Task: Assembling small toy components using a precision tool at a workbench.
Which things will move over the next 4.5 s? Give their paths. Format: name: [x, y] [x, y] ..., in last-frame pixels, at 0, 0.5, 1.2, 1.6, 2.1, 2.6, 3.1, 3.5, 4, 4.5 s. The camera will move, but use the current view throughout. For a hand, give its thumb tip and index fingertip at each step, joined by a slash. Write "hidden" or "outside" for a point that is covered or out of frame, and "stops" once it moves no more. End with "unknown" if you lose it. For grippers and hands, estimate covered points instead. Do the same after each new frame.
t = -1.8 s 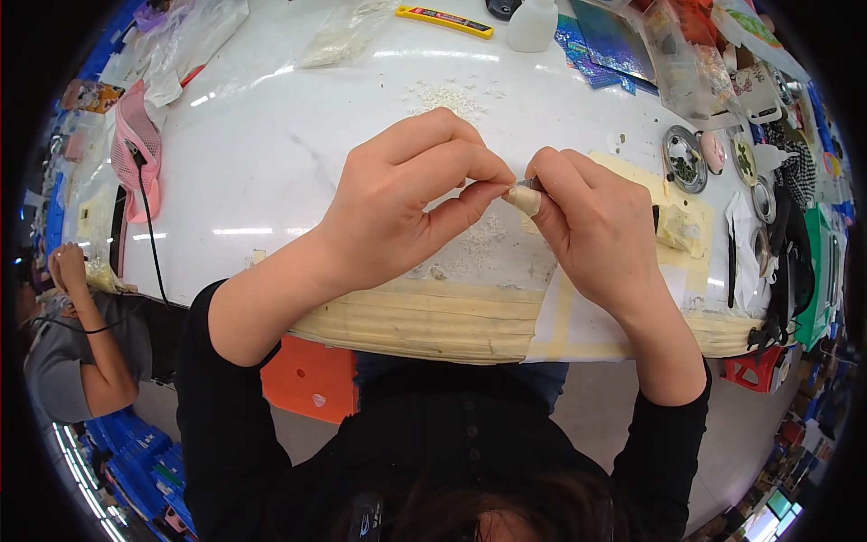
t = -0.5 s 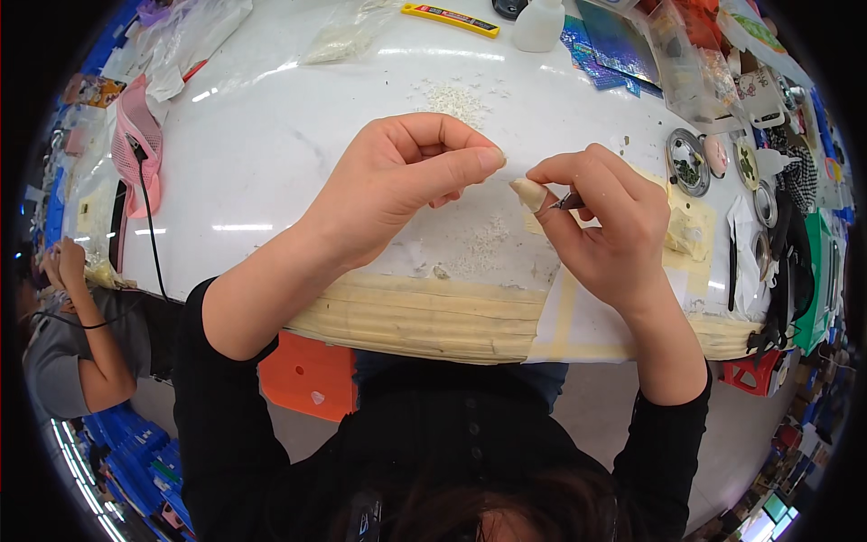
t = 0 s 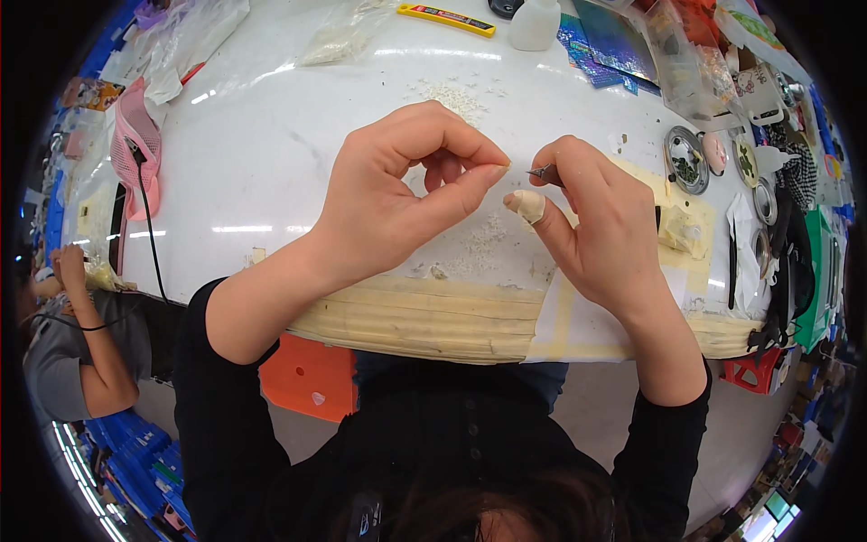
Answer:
small metal craft knife: [545, 173] [537, 181] [534, 186] [535, 182] [528, 189] [535, 186] [535, 185] [561, 186] [569, 215] [590, 200]
tiny white plastic part: [509, 164] [516, 183] [512, 188] [512, 186] [508, 192] [504, 177] [505, 178] [509, 171] [507, 161] [514, 176]
left hand: [481, 180]/[490, 168] [483, 189]/[503, 179] [483, 182]/[507, 175] [481, 182]/[504, 174] [477, 186]/[499, 180] [497, 182]/[491, 182] [492, 184]/[487, 183] [493, 179]/[493, 178] [493, 173]/[503, 172] [497, 183]/[508, 181]
right hand: [516, 198]/[543, 177] [517, 191]/[548, 185] [528, 190]/[548, 190] [523, 189]/[551, 188] [525, 192]/[547, 192] [524, 195]/[550, 191] [522, 194]/[551, 191] [532, 195]/[529, 173] [545, 193]/[511, 154] [550, 196]/[520, 164]

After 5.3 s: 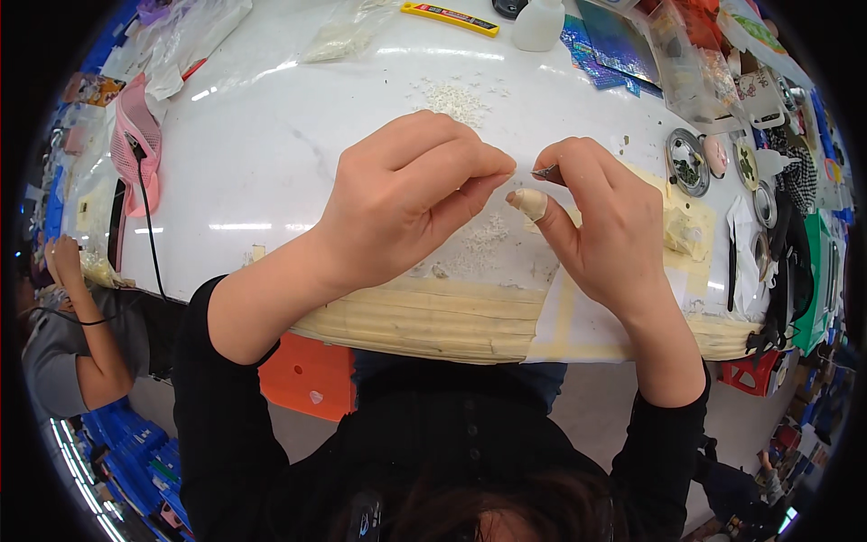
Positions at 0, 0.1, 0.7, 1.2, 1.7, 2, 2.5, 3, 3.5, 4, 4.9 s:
small metal craft knife: [547, 173] [545, 178] [538, 181] [537, 182] [537, 182] [537, 182] [536, 185] [536, 191] [535, 192] [545, 187] [561, 178]
tiny white plastic part: hidden hidden hidden hidden hidden hidden [517, 189] [517, 194] [516, 195] [517, 190] [488, 136]
left hand: [484, 171]/[504, 161] [483, 172]/[508, 163] [481, 182]/[510, 171] [484, 180]/[508, 172] [484, 180]/[507, 172] [483, 182]/[507, 174] [482, 184]/[506, 176] [481, 189]/[509, 182] [480, 188]/[506, 185] [480, 188]/[501, 185] [470, 145]/[474, 142]
right hand: [514, 196]/[548, 177] [515, 191]/[552, 183] [526, 190]/[552, 186] [525, 191]/[552, 188] [528, 189]/[550, 186] [541, 193]/[549, 184] [540, 193]/[548, 184] [537, 192]/[552, 193] [538, 194]/[553, 195] [522, 199]/[560, 189] [515, 201]/[566, 187]

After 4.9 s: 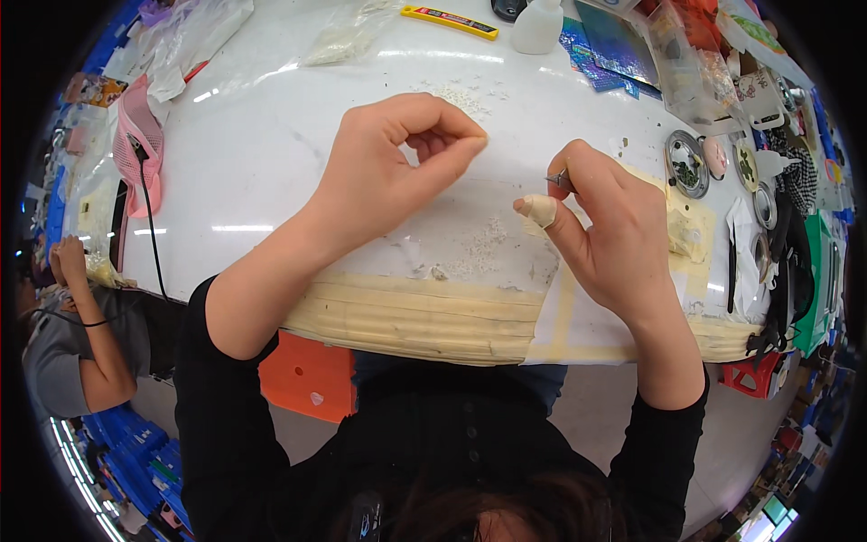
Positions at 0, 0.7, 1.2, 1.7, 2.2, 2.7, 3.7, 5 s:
small metal craft knife: [559, 180] [586, 157] [589, 154] [587, 154] [585, 155] [581, 159] [569, 187] [531, 203]
left hand: [469, 147]/[473, 145] outside unknown
right hand: [514, 203]/[564, 190] [554, 165]/[588, 169] [545, 162]/[586, 172] [547, 160]/[590, 169] [543, 162]/[585, 171] [552, 170]/[569, 170] [532, 215]/[536, 184] [523, 209]/[545, 204]

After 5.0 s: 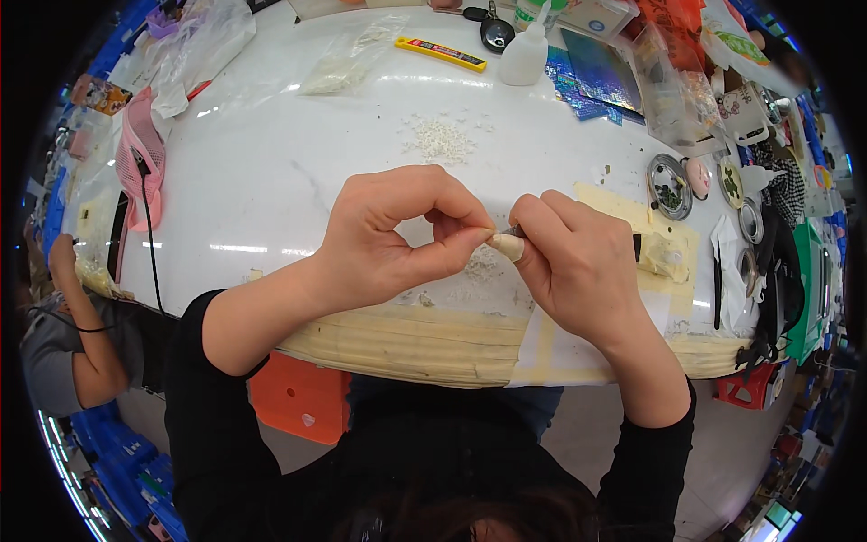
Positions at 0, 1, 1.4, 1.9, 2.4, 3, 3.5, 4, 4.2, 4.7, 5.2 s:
small metal craft knife: [513, 232] [516, 227] [519, 227] [520, 230] [525, 233] [527, 222] [575, 227] [571, 235] [569, 242] [574, 239] [566, 239]
tiny white plastic part: [493, 233] [494, 230] [499, 227] [500, 234] [500, 231] [488, 209] [493, 222] [497, 210] stops
left hand: [463, 236]/[476, 231] [467, 240]/[471, 230] [476, 237]/[484, 224] [474, 243]/[482, 233] [473, 241]/[476, 234] [474, 204]/[472, 218] [481, 221]/[476, 233] [484, 207]/[487, 225] [483, 205]/[482, 225] [475, 228]/[486, 215] [468, 223]/[481, 208]
right hand: [506, 238]/[527, 233] [508, 235]/[529, 230] [511, 234]/[525, 232] [515, 236]/[528, 233] [505, 236]/[529, 233] [490, 237]/[535, 229] [519, 225]/[510, 209] [531, 232]/[506, 207] stops

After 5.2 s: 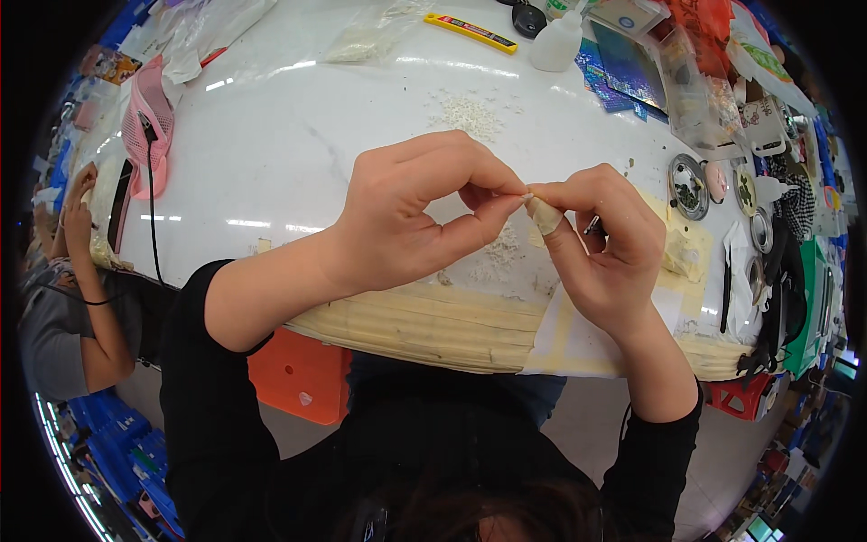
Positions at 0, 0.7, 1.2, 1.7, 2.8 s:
small metal craft knife: [595, 226] [552, 206] [548, 210] stops
tiny white plastic part: [527, 195] [529, 210] [531, 213] stops
left hand: [497, 201]/[514, 187] [493, 204]/[521, 197] [493, 208]/[521, 204] stops
right hand: [555, 217]/[535, 195] [528, 214]/[557, 207] [525, 219]/[557, 213] [520, 223]/[552, 213] [527, 224]/[546, 212]

